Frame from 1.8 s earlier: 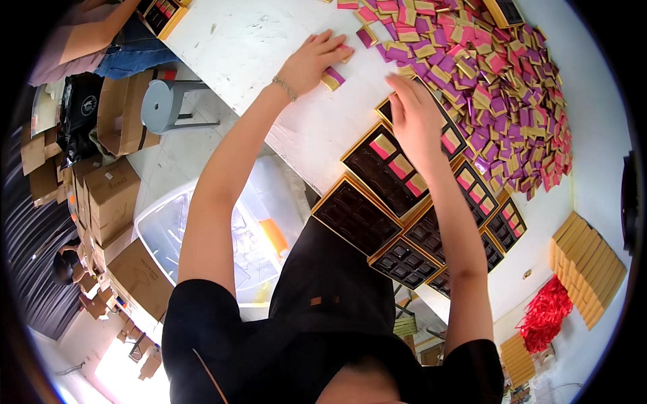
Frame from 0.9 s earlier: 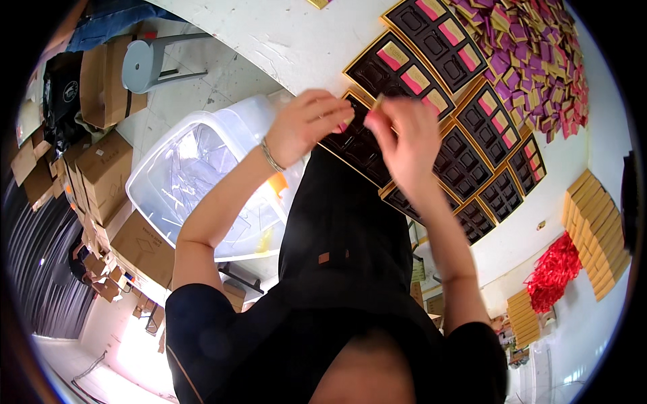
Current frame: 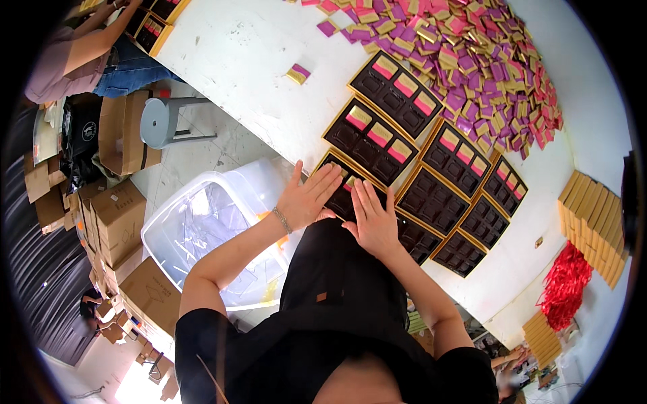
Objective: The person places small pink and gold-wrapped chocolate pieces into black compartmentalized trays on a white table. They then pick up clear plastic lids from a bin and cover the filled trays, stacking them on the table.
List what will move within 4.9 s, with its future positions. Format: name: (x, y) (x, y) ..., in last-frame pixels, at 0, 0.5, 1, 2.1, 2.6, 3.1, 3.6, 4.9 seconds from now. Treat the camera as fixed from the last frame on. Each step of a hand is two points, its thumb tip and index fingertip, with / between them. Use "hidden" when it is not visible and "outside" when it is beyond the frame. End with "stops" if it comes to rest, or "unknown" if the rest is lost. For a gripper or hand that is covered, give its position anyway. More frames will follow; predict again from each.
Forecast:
pink and gold chocolate: hidden hidden hidden (413, 204) (420, 196) (427, 188) hidden (424, 185)
pink and gold chocolate: hidden hidden hidden (433, 211) (435, 217) (453, 215) (442, 205) (445, 200)
pink and gold chocolate: hidden hidden hidden (434, 213) (435, 222) (454, 217) (456, 212) (452, 206)
left hand: (336, 214)/(339, 176) (367, 9)/outside outside (363, 232)/(370, 197) (423, 229)/(443, 203) (410, 193)/(432, 180) (428, 206)/(444, 189) (422, 210)/(442, 194)
right hand: (343, 226)/(355, 190) (420, 14)/outside (405, 7)/(409, 2) (419, 206)/(423, 192) (433, 217)/(421, 201) (456, 209)/(448, 196) (448, 205)/(448, 195) (452, 210)/(452, 197)

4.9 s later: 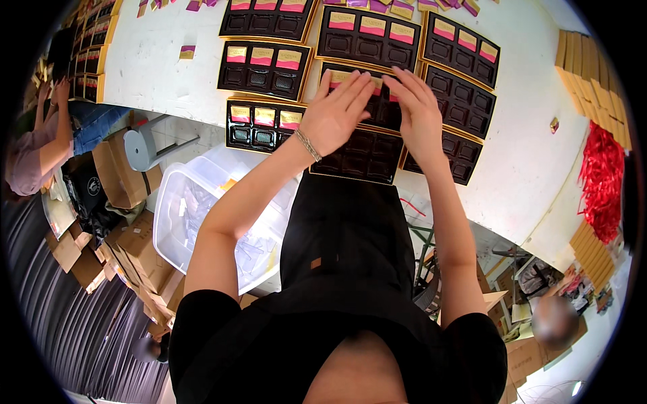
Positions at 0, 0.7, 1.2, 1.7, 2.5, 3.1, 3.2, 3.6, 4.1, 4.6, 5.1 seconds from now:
pink and gold chocolate: hidden hidden hidden outside (334, 146) (332, 142) stops
pink and gold chocolate: hidden hidden hidden hidden (371, 147) (355, 139) stops
pink and gold chocolate: hidden hidden hidden hidden hidden hidden hidden hidden hidden outside (413, 148)
left hand: (362, 113)/(372, 83) (369, 133)/(371, 82) outside outside (334, 150)/(331, 138) (343, 178)/(340, 139) (344, 178)/(341, 139) (292, 121)/(283, 86) outside (201, 0)/outside (350, 165)/(363, 143)
right hand: (401, 99)/(391, 83) (387, 120)/(400, 82) outside outside (382, 147)/(377, 136) (349, 180)/(360, 142) (351, 179)/(361, 141) (357, 163)/(368, 119) outside outside (407, 145)/(410, 137)

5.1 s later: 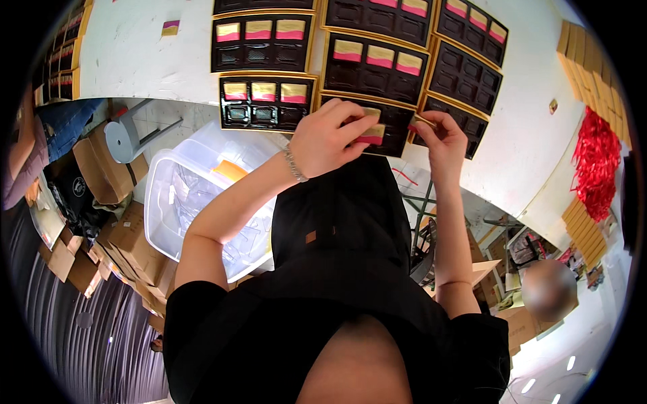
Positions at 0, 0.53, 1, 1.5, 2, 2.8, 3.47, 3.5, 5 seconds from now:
pink and gold chocolate: (371, 133) (398, 138) (397, 133) (397, 127) (397, 120) stops
pink and gold chocolate: hidden hidden (426, 115) (446, 121) (444, 118) (441, 114) stops
pink and gold chocolate: (422, 123) (408, 130) (442, 126) (452, 119) (455, 120) (461, 121) stops
pink and gold chocolate: hidden hidden hidden hidden hidden hidden (486, 30) (486, 30) (479, 71)
pink and gold chocolate: hidden hidden hidden hidden hidden hidden (523, 60) (518, 75) (494, 81)
left hand: (360, 140)/(375, 117) (392, 145)/(412, 124) (417, 106)/(416, 99) (433, 124)/(444, 109) (419, 150)/(432, 114) outside (470, 4)/outside (467, 25)/(477, 21) outside
right hand: (416, 120)/(419, 111) (405, 135)/(409, 120) (450, 127)/(452, 120) (447, 128)/(459, 116) (419, 142)/(447, 113) outside (522, 53)/(519, 52) (513, 70)/(513, 66) outside

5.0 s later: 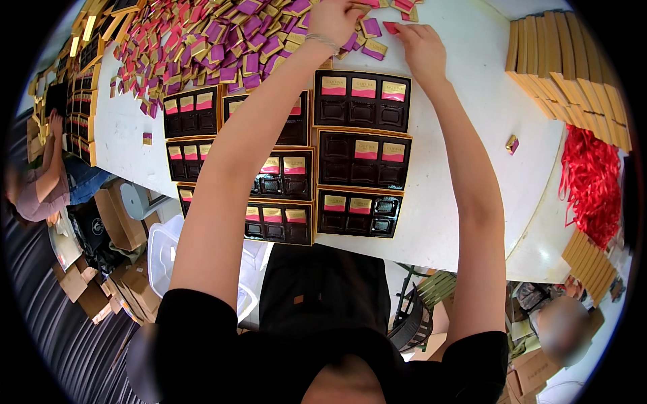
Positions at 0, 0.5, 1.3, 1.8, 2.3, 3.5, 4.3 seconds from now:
pink and gold chocolate: (364, 3) (334, 137) (347, 148) (340, 148) stops
pink and gold chocolate: (392, 28) (370, 144) hidden hidden (387, 208) stops
purple and gold chocolate: hidden hidden hidden hidden (356, 39) (358, 112) (361, 114)
left hand: (363, 12)/(366, 7) (330, 128)/(331, 120) (345, 183)/(351, 145) (348, 214)/(348, 164) (307, 56)/(307, 37) (339, 143)/(348, 110) (340, 14)/(340, 12)
right hand: (402, 35)/(397, 27) (383, 137)/(380, 131) (389, 210)/(379, 198) (367, 237)/(384, 201) (363, 44)/(361, 27) (364, 134)/(367, 113) (384, 54)/(380, 42)

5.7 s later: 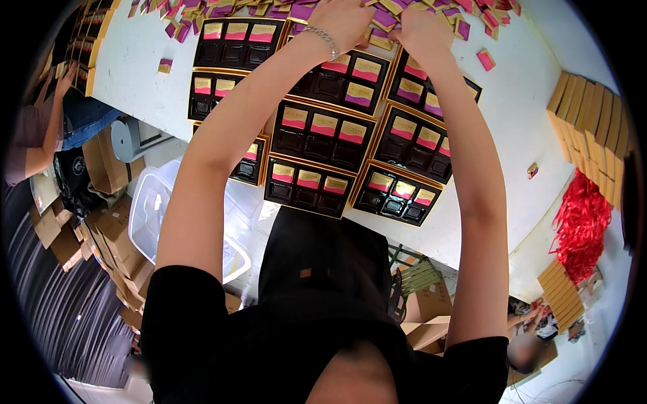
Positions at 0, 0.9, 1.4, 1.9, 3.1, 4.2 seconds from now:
purple and gold chocolate: hidden hidden hidden (384, 17) (260, 54) (258, 55)
left hand: (367, 27)/(370, 13) (308, 110)/(310, 76) (302, 77)/(306, 50) (296, 7)/outside (250, 81)/(252, 50) (210, 57)/(214, 43)
right hand: (392, 33)/(409, 26) (338, 128)/(337, 91) (389, 46)/(386, 34) (395, 38)/(387, 25) (261, 91)/(267, 62) (238, 4)/outside

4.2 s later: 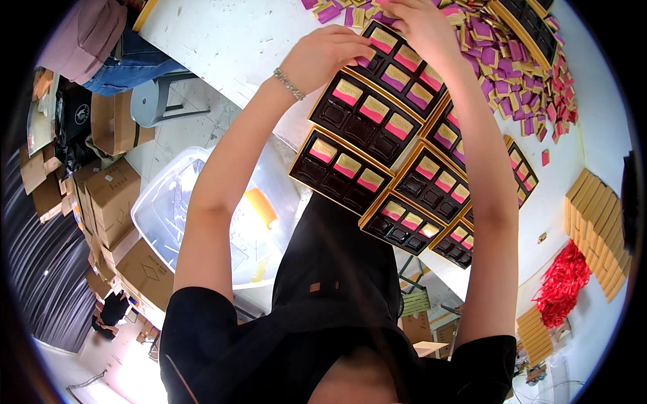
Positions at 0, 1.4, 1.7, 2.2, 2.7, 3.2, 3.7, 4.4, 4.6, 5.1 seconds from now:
purple and gold chocolate: hidden (306, 27) (300, 39) (348, 121) (362, 130) stops
purple and gold chocolate: hidden hidden hidden (377, 34) (378, 146) hidden hidden hidden hidden (383, 147)
left hand: (352, 61)/(368, 50) (308, 25)/(298, 19) (302, 43)/(292, 26) (348, 128)/(356, 109) (341, 169)/(360, 129) (345, 178)/(360, 132) (340, 174)/(349, 125) (334, 161)/(340, 117) (333, 162)/(341, 119) (353, 143)/(358, 90)
right hand: (399, 21)/(389, 7) (338, 132)/(329, 107) (349, 33)/(357, 25) (360, 44)/(372, 37) (358, 181)/(382, 142) (343, 185)/(378, 138) (344, 175)/(371, 134) (337, 168)/(357, 126) (337, 169)/(358, 127) outside

